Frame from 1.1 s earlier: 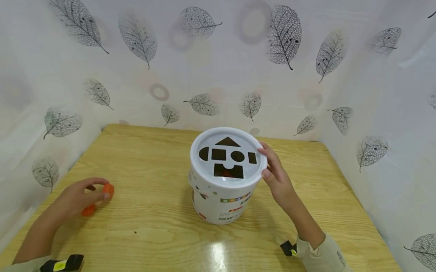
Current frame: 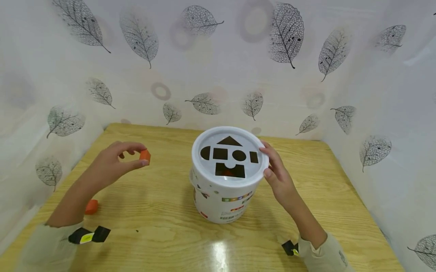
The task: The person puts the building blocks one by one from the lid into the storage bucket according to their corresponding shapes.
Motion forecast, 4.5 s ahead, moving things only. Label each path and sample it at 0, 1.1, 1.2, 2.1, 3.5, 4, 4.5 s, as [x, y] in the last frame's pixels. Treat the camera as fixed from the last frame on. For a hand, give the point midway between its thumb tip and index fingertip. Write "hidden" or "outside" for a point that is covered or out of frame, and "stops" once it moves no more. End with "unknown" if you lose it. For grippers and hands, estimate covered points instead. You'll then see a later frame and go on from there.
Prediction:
orange rectangular block: [145, 156] [209, 138] [215, 140] [254, 149] hidden hidden hidden
left hand: [146, 157] [211, 140] [218, 142] [257, 152] [221, 147] [168, 153] [123, 167]

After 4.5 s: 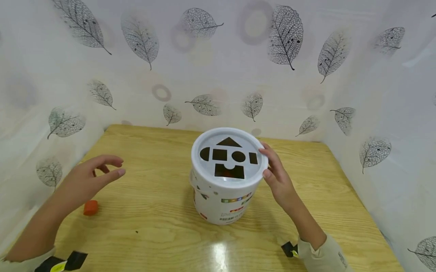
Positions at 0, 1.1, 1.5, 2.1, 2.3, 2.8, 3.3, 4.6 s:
orange cylinder block: [91, 208] [91, 208] [92, 208] [95, 200] [100, 191] [125, 175] [154, 160] [236, 151]
left hand: [123, 167] [81, 202] [91, 204] [95, 194] [101, 189] [126, 174] [155, 159] [237, 151]

